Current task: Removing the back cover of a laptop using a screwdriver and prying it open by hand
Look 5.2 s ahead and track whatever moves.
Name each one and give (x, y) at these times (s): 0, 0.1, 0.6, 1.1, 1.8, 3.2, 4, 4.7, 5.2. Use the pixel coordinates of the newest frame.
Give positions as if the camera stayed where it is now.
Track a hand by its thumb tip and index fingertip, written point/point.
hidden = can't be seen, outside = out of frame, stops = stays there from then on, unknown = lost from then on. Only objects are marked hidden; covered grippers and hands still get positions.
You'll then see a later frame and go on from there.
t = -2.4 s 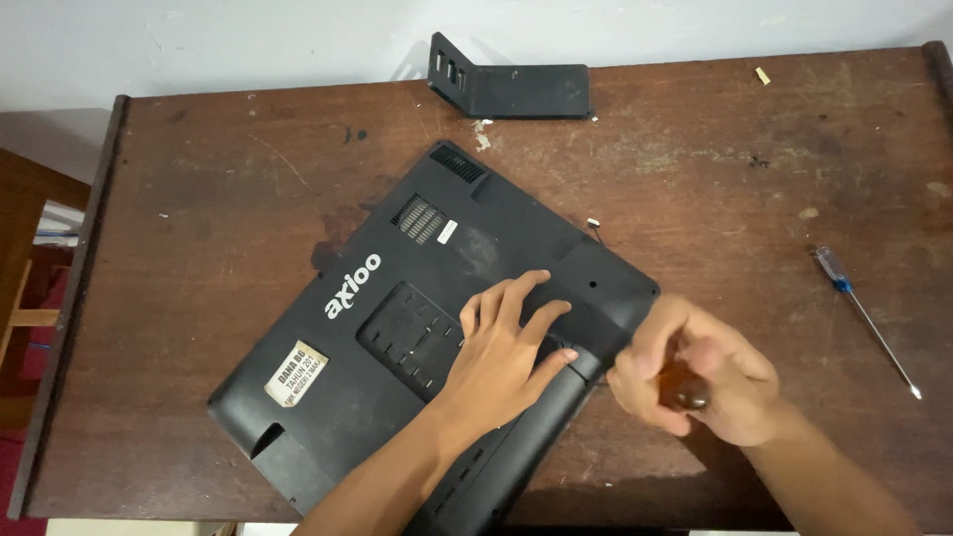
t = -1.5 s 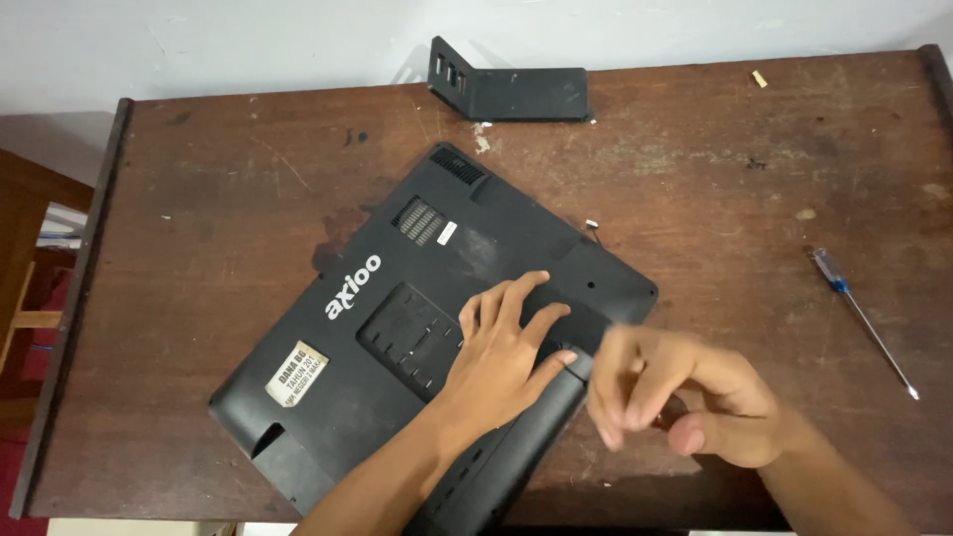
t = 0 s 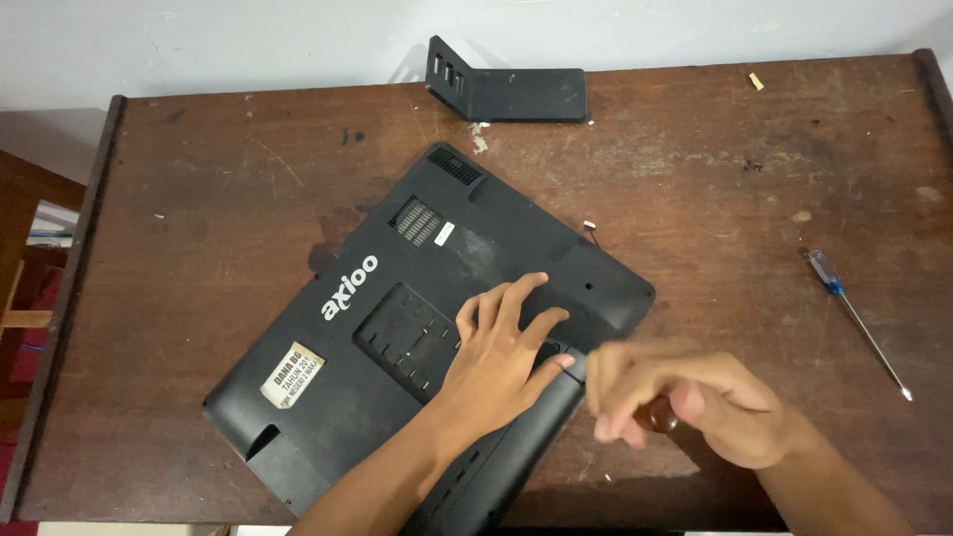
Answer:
amber-handled screwdriver: (658, 414) (664, 406) (658, 411) (685, 415) (684, 411) (688, 417) (670, 421) (663, 398) (668, 412)
right hand: (676, 398)/(604, 443) (680, 381)/(624, 414) (679, 400)/(615, 446) (703, 458)/(662, 404) (691, 449)/(665, 399) (685, 458)/(671, 413) (679, 450)/(654, 426) (680, 381)/(625, 435) (687, 414)/(644, 441)

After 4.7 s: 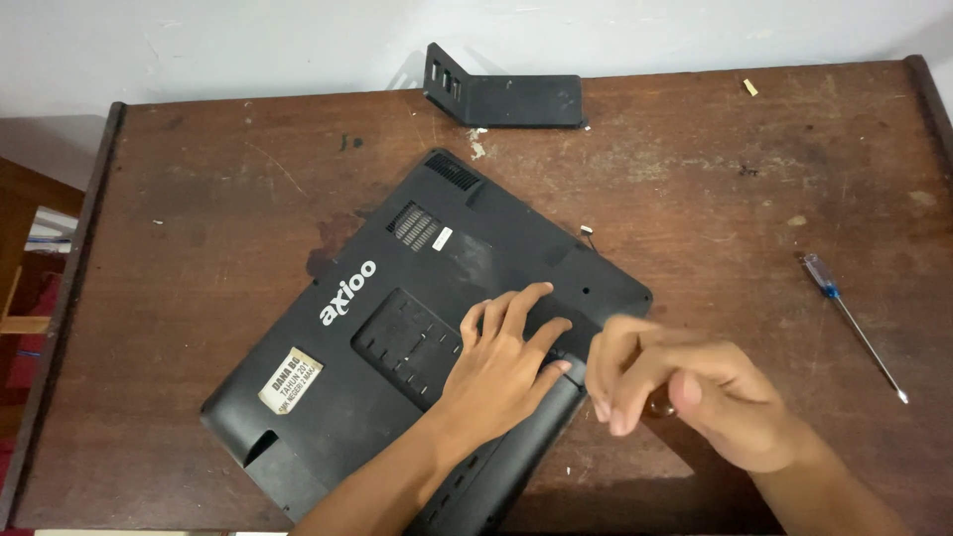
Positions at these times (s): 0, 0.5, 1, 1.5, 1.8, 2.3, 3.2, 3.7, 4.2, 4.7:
amber-handled screwdriver: (660, 400) (665, 415) (674, 400) (638, 396) (645, 394) (639, 395) (659, 387) (646, 396) (671, 400) (672, 403)
right hand: (676, 384)/(622, 438) (683, 416)/(641, 444) (775, 434)/(644, 392) (659, 397)/(595, 379) (689, 435)/(632, 387) (668, 390)/(596, 423) (692, 378)/(613, 413) (677, 393)/(603, 429) (705, 388)/(625, 430) (704, 398)/(625, 439)

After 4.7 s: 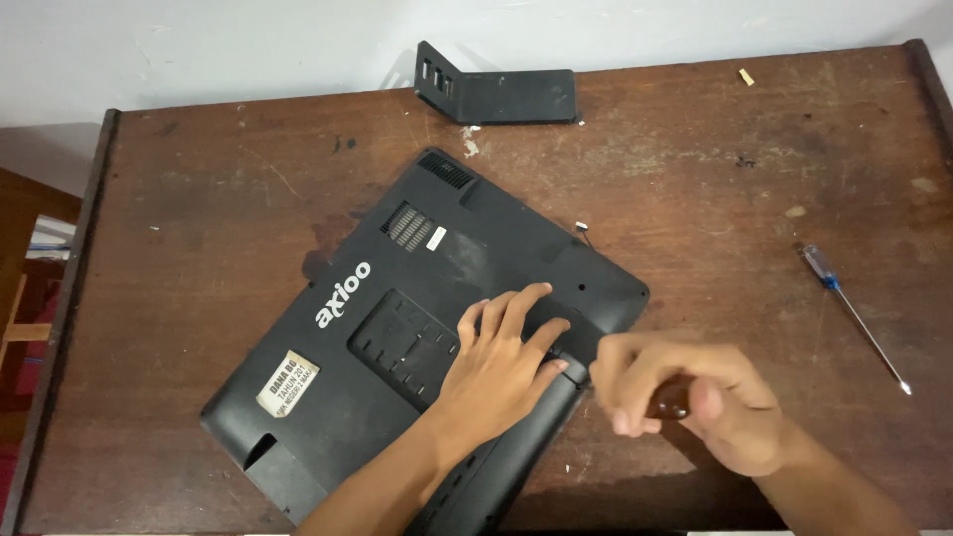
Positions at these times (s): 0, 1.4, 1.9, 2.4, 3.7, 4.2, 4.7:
amber-handled screwdriver: (669, 398) (648, 404) (651, 397) (640, 397) (644, 391) (644, 418) (641, 416)
right hand: (700, 392)/(623, 435) (648, 448)/(640, 393) (699, 392)/(635, 395) (661, 380)/(595, 389) (666, 365)/(604, 383) (661, 406)/(585, 429) (657, 433)/(598, 443)

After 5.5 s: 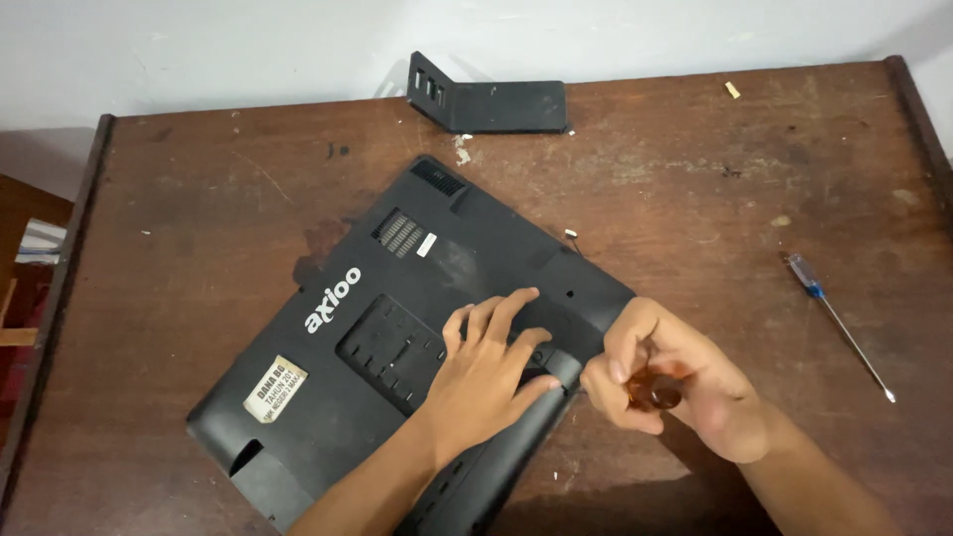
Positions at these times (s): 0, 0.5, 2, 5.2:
amber-handled screwdriver: (654, 390) (626, 394) (684, 397) hidden
left hand: (557, 384)/(542, 343) (557, 379)/(539, 350) (557, 377)/(540, 352) (591, 254)/(583, 240)
right hand: (714, 411)/(624, 388) (651, 379)/(583, 372) (717, 394)/(665, 408) unknown

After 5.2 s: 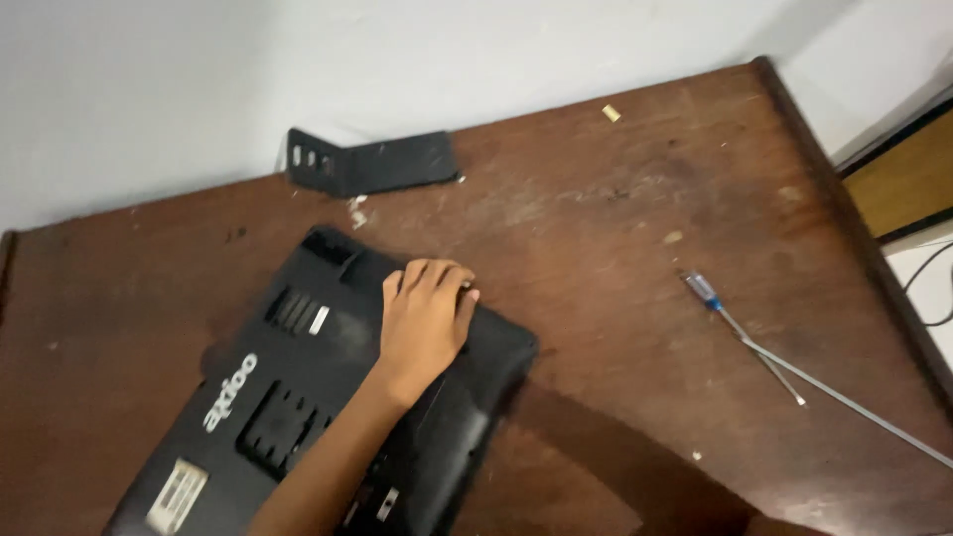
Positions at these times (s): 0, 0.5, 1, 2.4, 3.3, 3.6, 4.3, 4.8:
amber-handled screwdriver: hidden (579, 392) (531, 365) (508, 388) (492, 435) (475, 411) (516, 398) (520, 396)
left hand: (482, 293)/(474, 281) (468, 338)/(464, 336) (456, 351)/(470, 308) (455, 347)/(470, 304) (427, 338)/(456, 297) (415, 336)/(442, 299) (423, 343)/(451, 302) (421, 345)/(448, 309)

